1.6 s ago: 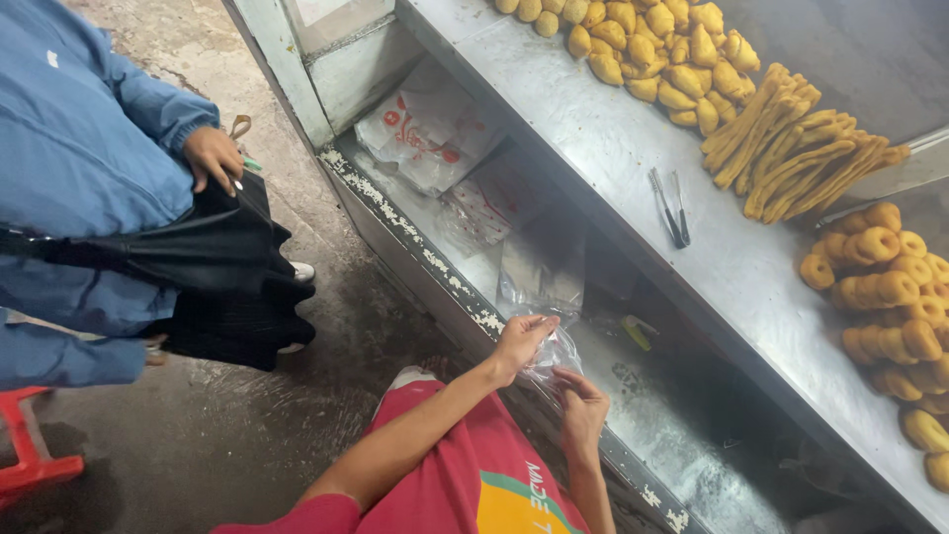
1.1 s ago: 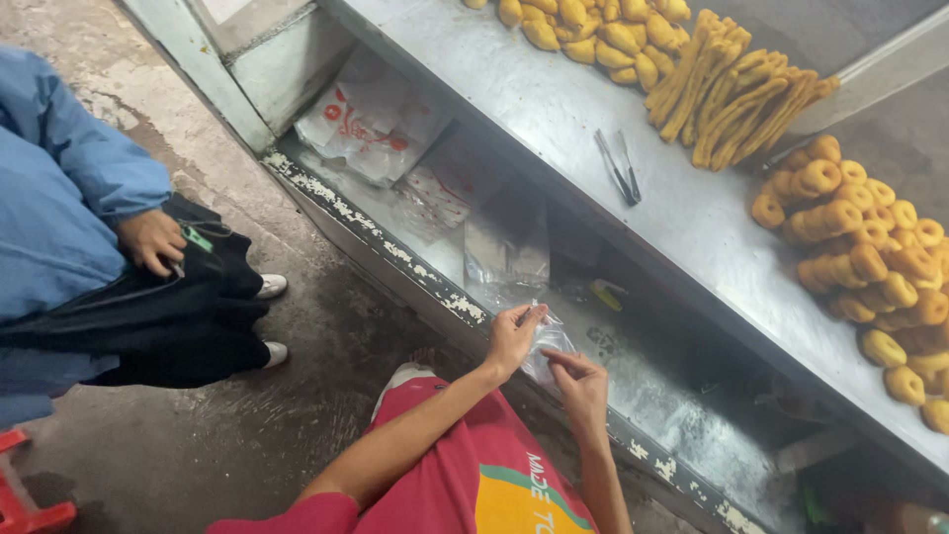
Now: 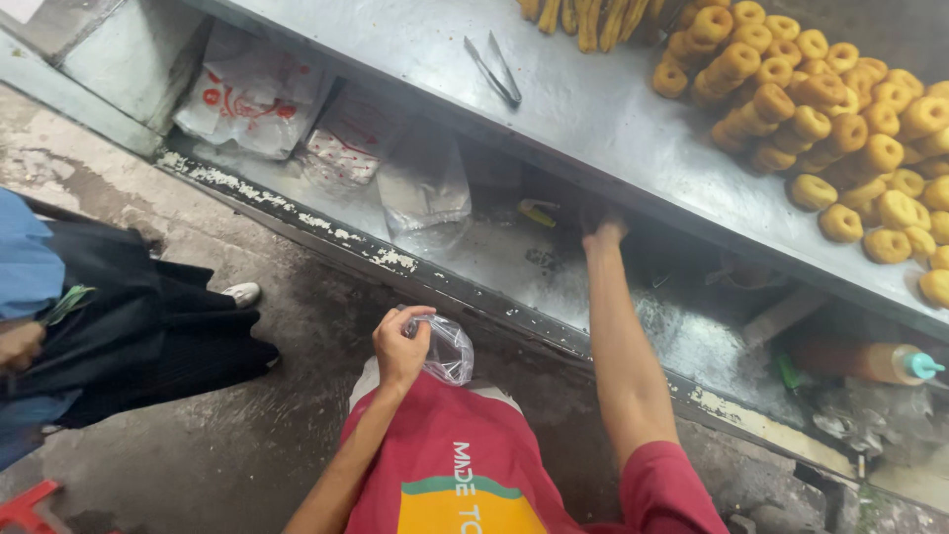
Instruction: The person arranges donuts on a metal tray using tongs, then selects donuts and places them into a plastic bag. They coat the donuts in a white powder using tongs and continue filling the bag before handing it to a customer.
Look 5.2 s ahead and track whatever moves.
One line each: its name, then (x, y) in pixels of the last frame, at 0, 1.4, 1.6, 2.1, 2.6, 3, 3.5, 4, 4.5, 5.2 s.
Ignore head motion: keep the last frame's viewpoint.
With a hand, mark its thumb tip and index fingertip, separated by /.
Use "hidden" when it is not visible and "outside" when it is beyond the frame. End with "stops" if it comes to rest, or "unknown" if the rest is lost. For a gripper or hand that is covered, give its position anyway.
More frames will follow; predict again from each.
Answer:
small clear plastic bag: (443, 350) (530, 368) (559, 395) (548, 381) (555, 332) (510, 360) (457, 361) (513, 301) (560, 323) (606, 317)
red bowl of white powder: hidden (611, 275) (611, 275) (611, 275) (611, 275) (611, 275) (611, 275) (611, 275) (611, 275) (632, 251)
left hand: (422, 324)/(429, 311) (536, 343)/(538, 326) (563, 371)/(568, 359) (558, 335)/(557, 331) (551, 302)/(557, 305) (509, 314)/(517, 298) (446, 331)/(457, 316) (506, 276)/(513, 263) (567, 277)/(564, 284) (583, 271)/(586, 273)
right hand: (610, 196)/(608, 190) (580, 440)/(582, 419) (565, 434)/(563, 421) (597, 388)/(603, 368) (480, 293)/(464, 250) (781, 104)/(810, 71) (612, 179)/(617, 133) (502, 292)/(499, 279) (593, 347)/(596, 327) (639, 274)/(666, 260)

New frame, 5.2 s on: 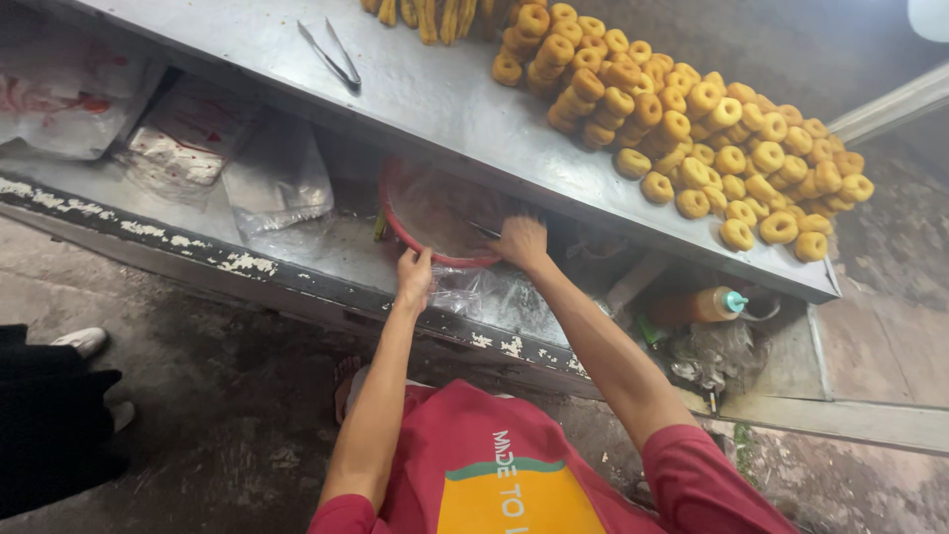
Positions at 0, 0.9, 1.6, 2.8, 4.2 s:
small clear plastic bag: (458, 288) (461, 294) (448, 302) (428, 295) (490, 206)
red bowl of white powder: (445, 212) (472, 212) (478, 220) (433, 163) (433, 163)
large metal tongs with dark grips: hidden hidden (534, 255) (539, 235) hidden
left hand: (430, 246)/(434, 248) (431, 254)/(433, 255) (422, 259)/(422, 260) (426, 294)/(422, 271) (477, 209)/(473, 205)
right hand: (483, 243)/(507, 227) (518, 253)/(542, 229) (527, 276)/(551, 239) (541, 262)/(565, 225) (529, 105)/(499, 75)

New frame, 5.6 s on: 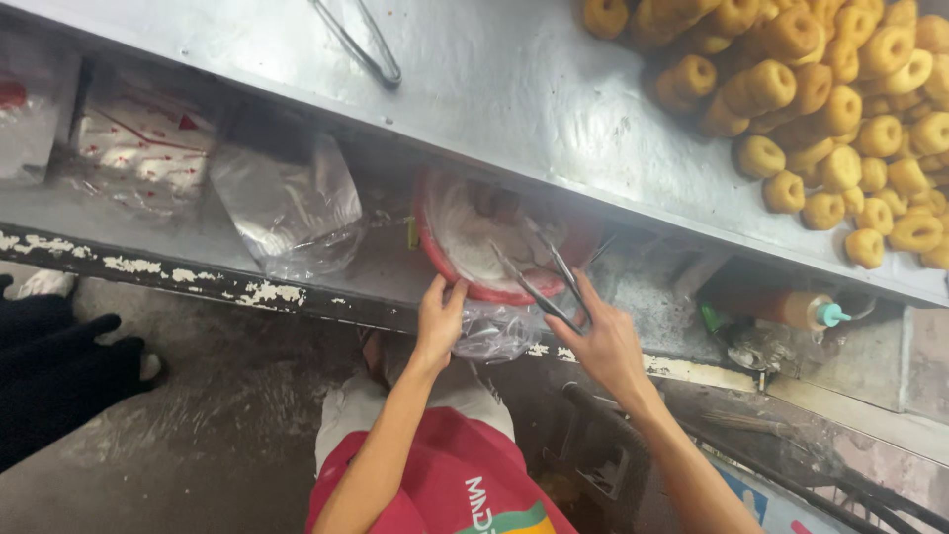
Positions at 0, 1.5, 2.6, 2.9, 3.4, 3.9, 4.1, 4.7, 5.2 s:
small clear plastic bag: (494, 329) (420, 339) (427, 339) (426, 341) (419, 344) (433, 381) (436, 387) (433, 399) (424, 387)
red bowl of white powder: (500, 234) (538, 272) stops
large metal tongs with dark grips: (547, 279) (575, 306) (668, 183) (563, 308) (614, 275) (818, 151) (853, 147) (873, 102) outside
left hand: (465, 282)/(467, 275) (406, 330)/(404, 321) (410, 332)/(405, 304) (408, 334)/(408, 314) (397, 335)/(399, 316) (419, 367)/(421, 342) (418, 372)/(420, 348) (411, 391)/(414, 364) (394, 386)/(394, 357)
right hand: (552, 323)/(578, 269) (563, 336)/(598, 297) (669, 248)/(710, 184) (567, 345)/(593, 299) (617, 327)/(645, 282) (786, 202)/(792, 188) (819, 193)/(816, 180) (851, 136)/(828, 140) outside

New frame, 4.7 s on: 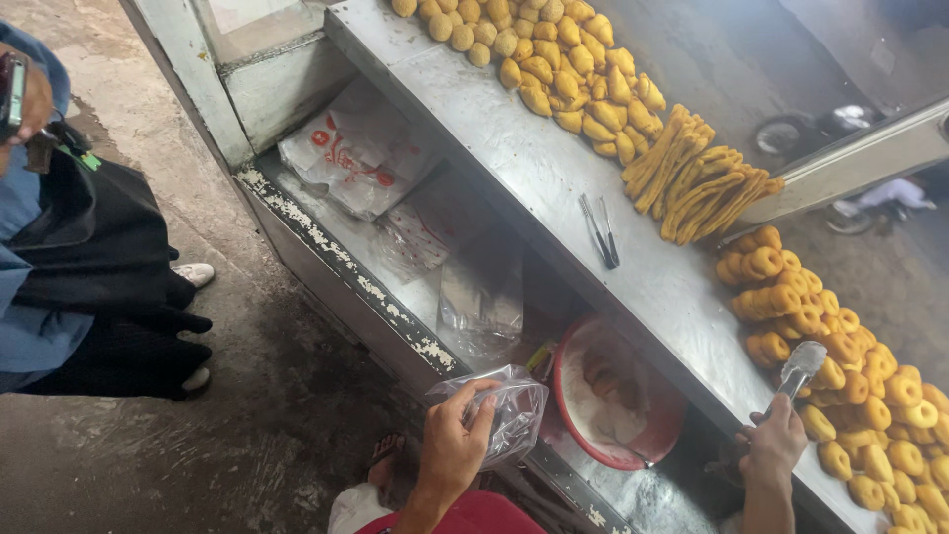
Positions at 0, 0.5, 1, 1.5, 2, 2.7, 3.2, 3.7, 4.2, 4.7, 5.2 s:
small clear plastic bag: (501, 414) (496, 405) (450, 373) (444, 375) (551, 381) (499, 387) (535, 355) stops
large metal tongs with dark grips: (795, 378) (641, 150) (538, 64) (546, 68) (648, 325) (635, 496) (641, 508) (635, 488) (589, 467) (579, 421) (585, 408)
metal spoon: (629, 449) (629, 449) (629, 449) (629, 449) (629, 449) (629, 449) (607, 433) (591, 434) stops
left hand: (493, 397)/(497, 385) (479, 393)/(483, 378) (435, 368)/(434, 358) (431, 362)/(433, 349) (537, 365)/(547, 355) (492, 363)/(493, 355) (529, 346)/(533, 339) stops
right hand: (784, 396)/(771, 400) (642, 195)/(634, 198) (526, 78)/(527, 81) (550, 72)/(550, 95) (649, 358)/(640, 348) (609, 502)/(642, 520) (595, 452)/(609, 449) (600, 490)/(653, 523) (582, 492)/(623, 492) (551, 441)/(608, 426) (574, 422)/(588, 445)

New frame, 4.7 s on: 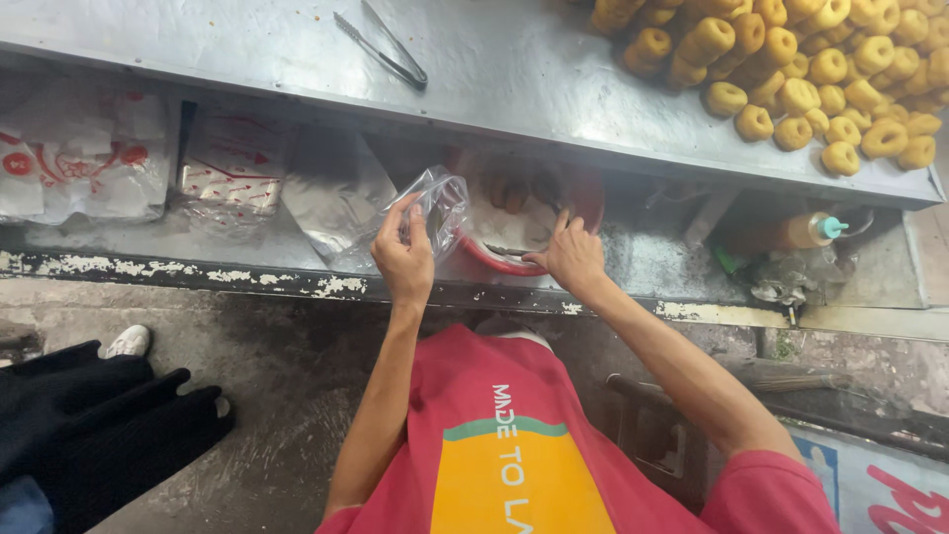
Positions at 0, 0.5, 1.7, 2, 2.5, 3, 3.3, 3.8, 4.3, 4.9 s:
small clear plastic bag: (434, 212) (437, 211) (447, 204) (444, 200) (442, 196) (445, 192) (477, 198) (510, 202) (499, 188) (502, 181)
large metal tongs with dark grips: (534, 230) (539, 207) (536, 221) (545, 227) (527, 211) (526, 206) (545, 217) (538, 223) (565, 202) (548, 227)
small ring donut: (509, 194) (511, 195) (498, 199) (498, 199) (502, 192) (505, 215) (507, 230) (506, 213) hidden hidden
small ring donut: (546, 187) (546, 187) (546, 187) (546, 187) (546, 187) (546, 187) (546, 187) (546, 187) (546, 187) (524, 222)
left hand: (415, 207)/(417, 194) (417, 206)/(420, 193) (428, 197)/(430, 185) (426, 195)/(427, 182) (421, 196)/(421, 183) (425, 192)/(424, 178) (467, 191)/(463, 178) (511, 186)/(510, 178) (484, 163)/(486, 158) (484, 163)/(484, 156)
right hand: (523, 261)/(570, 208) (538, 225)/(566, 233) (542, 241)/(573, 229) (546, 244)/(579, 234) (526, 234)/(558, 218) (522, 228)/(549, 218) (548, 231)/(572, 225) (554, 224)/(559, 234) (585, 229)/(599, 224) (550, 243)/(577, 248)

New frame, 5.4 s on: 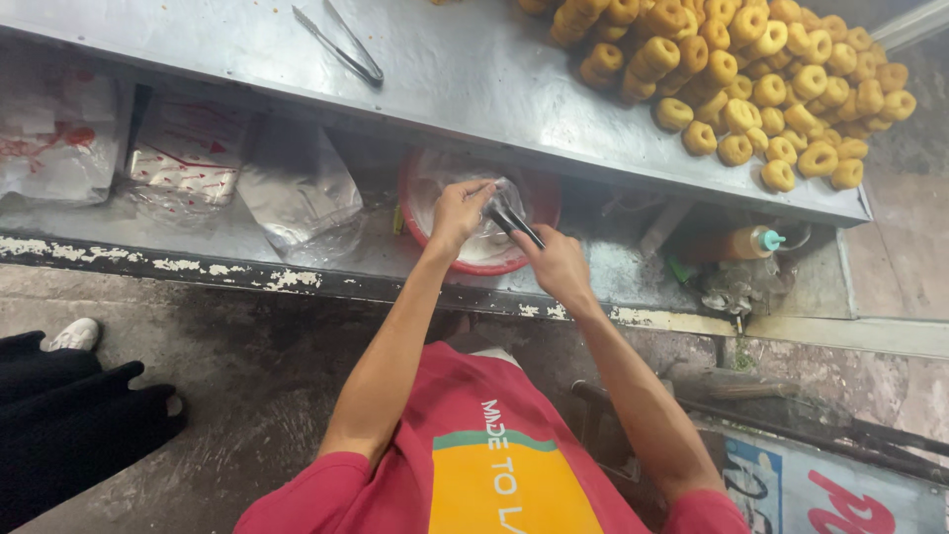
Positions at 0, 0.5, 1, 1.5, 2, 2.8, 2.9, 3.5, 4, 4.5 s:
small clear plastic bag: (495, 206) (490, 187) (489, 189) (493, 193) (489, 183) (382, 86) (335, 61) outside outside outside
large metal tongs with dark grips: (513, 223) (561, 235) (545, 220) (508, 219) (538, 228) (448, 157) (432, 144) stops
small metal tongs: (341, 44) (341, 44) (341, 44) (341, 44) (341, 44) (341, 44) (341, 44) outside outside outside
left hand: (487, 182)/(490, 177) (480, 165)/(483, 156) (480, 164)/(483, 156) (483, 172)/(487, 167) (472, 159)/(478, 152) (343, 35)/(359, 26) outside outside outside outside
right hand: (518, 232)/(535, 235) (552, 254)/(585, 240) (548, 234)/(571, 233) (520, 236)/(533, 237) (530, 245)/(566, 243) (444, 113)/(456, 99) (367, 36)/(379, 22) (316, 17)/outside outside outside

